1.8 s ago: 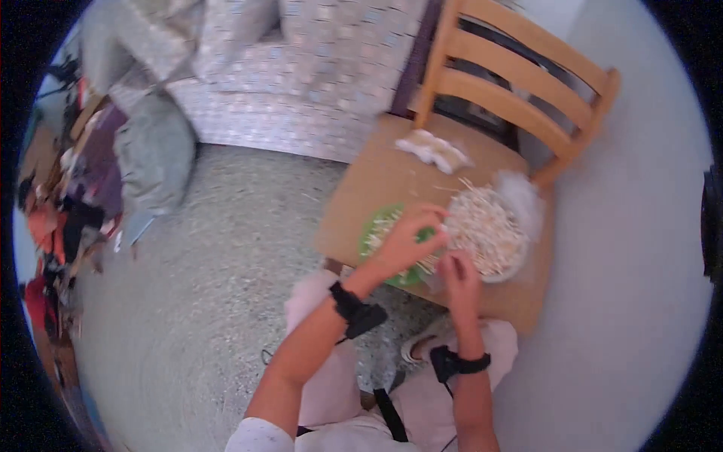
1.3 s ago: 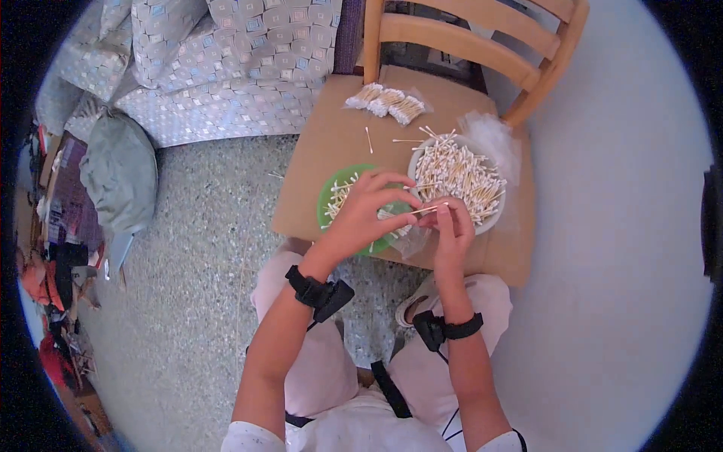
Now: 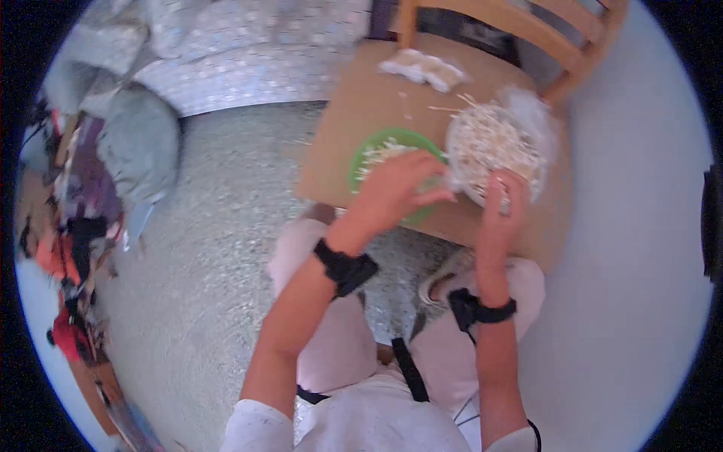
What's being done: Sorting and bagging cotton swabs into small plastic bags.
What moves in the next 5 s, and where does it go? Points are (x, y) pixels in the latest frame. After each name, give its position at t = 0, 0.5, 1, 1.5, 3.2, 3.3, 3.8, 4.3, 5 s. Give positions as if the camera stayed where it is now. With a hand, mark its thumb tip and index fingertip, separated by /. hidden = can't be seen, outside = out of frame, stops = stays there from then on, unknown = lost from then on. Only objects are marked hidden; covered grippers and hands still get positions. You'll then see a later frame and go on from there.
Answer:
small clear plastic bag of cotton swabs: (444, 182) (453, 177) (447, 169) (446, 158) (463, 173) (466, 169) (466, 177) hidden hidden
left hand: (446, 199)/(441, 174) (466, 187)/(455, 170) (457, 160)/(451, 150) (420, 132)/(438, 122) (448, 175)/(449, 158) (463, 166)/(464, 154) (475, 180)/(486, 137) (474, 191)/(465, 139) (475, 201)/(473, 163)
right hand: (489, 185)/(492, 180) (479, 187)/(477, 173) (490, 179)/(498, 157) (441, 191)/(468, 158) (462, 189)/(468, 184) (479, 191)/(477, 182) (481, 180)/(469, 177) (522, 170)/(533, 152) (513, 167)/(516, 156)

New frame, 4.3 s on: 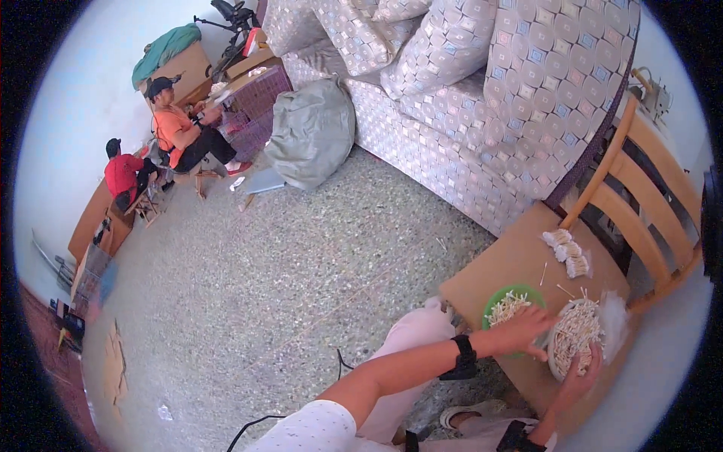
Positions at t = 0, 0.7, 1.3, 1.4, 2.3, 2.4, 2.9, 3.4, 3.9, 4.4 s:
wooden cotton swab: hidden hidden hidden hidden (553, 336) (553, 336) (553, 343) (543, 335) (547, 337) (564, 346)
left hand: (544, 356)/(561, 316) (539, 364)/(554, 336) (541, 363)/(557, 334) (541, 362)/(556, 335) (531, 338)/(534, 331) (536, 338)/(539, 330) (537, 343)/(538, 337) (538, 333)/(537, 328) (543, 338)/(541, 332) (551, 347)/(547, 343)
right hand: (581, 357)/(596, 347) (575, 353)/(582, 345) (584, 351)/(587, 348) (588, 351)/(591, 349) (561, 348)/(564, 343) (562, 349)/(564, 344) (561, 351)/(562, 347) (546, 351)/(549, 346) (550, 352)/(548, 349) (566, 347)/(567, 338)

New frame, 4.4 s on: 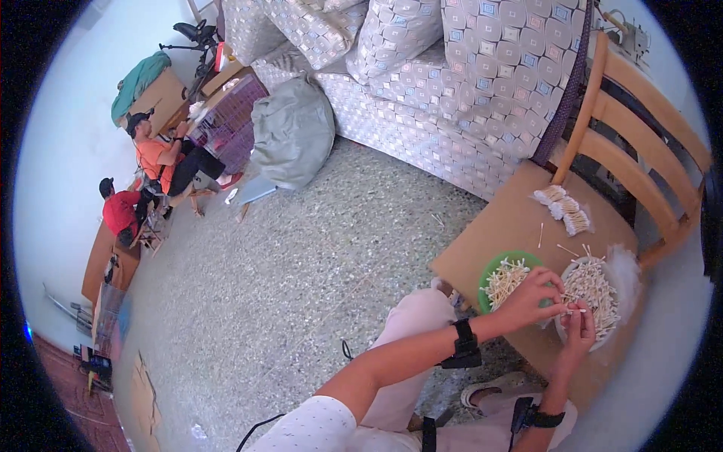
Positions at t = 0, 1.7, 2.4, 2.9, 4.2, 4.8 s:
left hand: (559, 313)/(555, 309) (533, 316)/(554, 292) (534, 318)/(555, 282) (331, 436)/(355, 418) (343, 447)/(398, 451) (380, 451)/outside
right hand: (577, 311)/(577, 301) (549, 309)/(552, 303) (576, 307)/(573, 298) (592, 325)/(606, 313) (560, 351)/(559, 356) (562, 353)/(560, 362)

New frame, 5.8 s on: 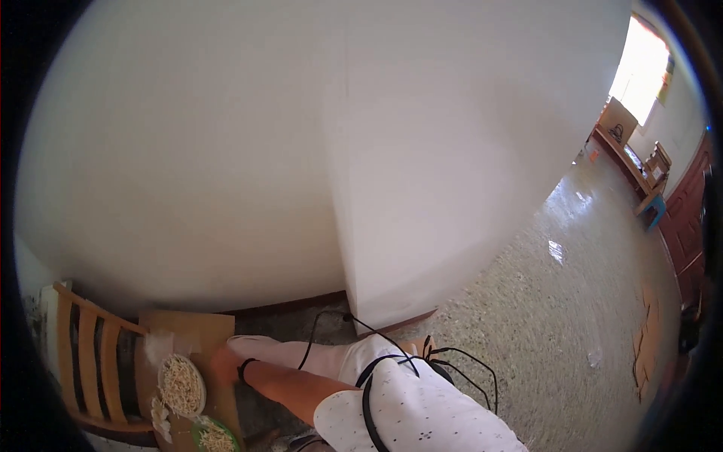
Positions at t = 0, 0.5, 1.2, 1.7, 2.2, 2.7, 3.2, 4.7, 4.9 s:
left hand: outside outside (403, 443)/(385, 399) (446, 428)/(468, 383) unknown
right hand: (229, 377)/(233, 372) (258, 341)/(263, 338) (264, 323)/(268, 321) (242, 354)/(245, 352) (232, 357)/(221, 356) (247, 350)/(228, 344) (343, 395)/(343, 391) (430, 332)/(440, 325) (410, 327)/(419, 319)

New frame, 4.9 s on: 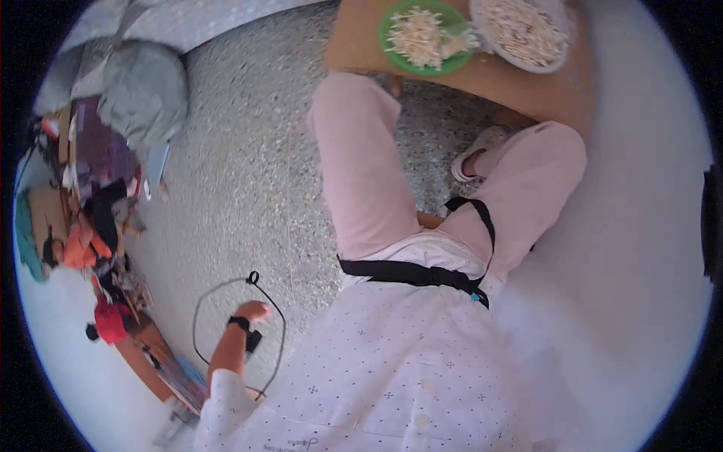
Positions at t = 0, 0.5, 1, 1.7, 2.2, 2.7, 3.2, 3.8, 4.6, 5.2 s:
wooden cotton swab: hidden hidden hidden hidden hidden (504, 32) (517, 27) (503, 25) (511, 10) (528, 20)
left hand: (268, 311)/(266, 311) (271, 258)/(273, 265) (284, 117)/(299, 118) (476, 19)/(475, 16) (474, 10)/(473, 10) (489, 30)/(492, 13) (501, 29)/(498, 23) (503, 18)/(500, 20) (493, 14)/(489, 8) (508, 30)/(500, 7)
right hand: (483, 325)/(482, 329) (526, 273)/(520, 271) (530, 115)/(518, 105) (514, 40)/(517, 29) (519, 28)/(518, 23) (495, 29)/(494, 21) (517, 29)/(513, 25) (493, 34)/(483, 34) (520, 11)/(514, 9) (532, 22)/(528, 10)

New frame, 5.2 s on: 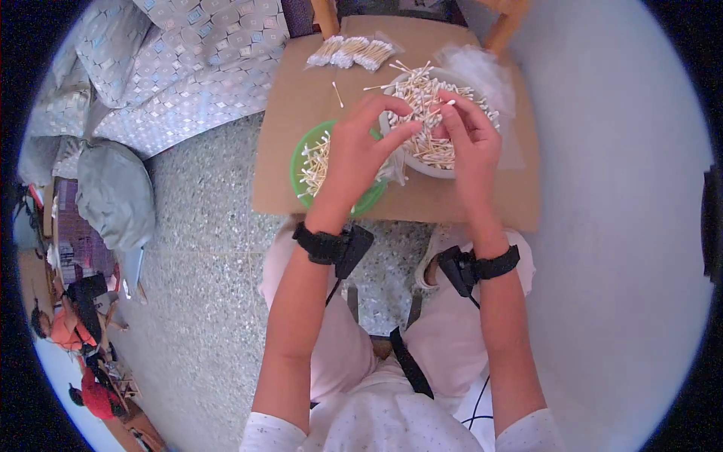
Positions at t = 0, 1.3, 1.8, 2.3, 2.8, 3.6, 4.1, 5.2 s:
small clear plastic bag of cotton swabs: (393, 167) (389, 152) (368, 152) (382, 116) (404, 109) (404, 107) (403, 104) (449, 121)
left hand: (415, 134)/(403, 106) (390, 163)/(397, 117) (379, 140)/(361, 78) (372, 99)/(335, 60) (405, 134)/(399, 124) (397, 130)/(388, 125) (394, 123)/(387, 122) (419, 155)/(420, 142)
right hand: (442, 111)/(437, 96) (401, 135)/(406, 130) (387, 144)/(386, 133) (383, 151)/(391, 131) (407, 135)/(407, 131) (407, 136)/(412, 137) (405, 133)/(403, 125) (447, 123)/(436, 131)

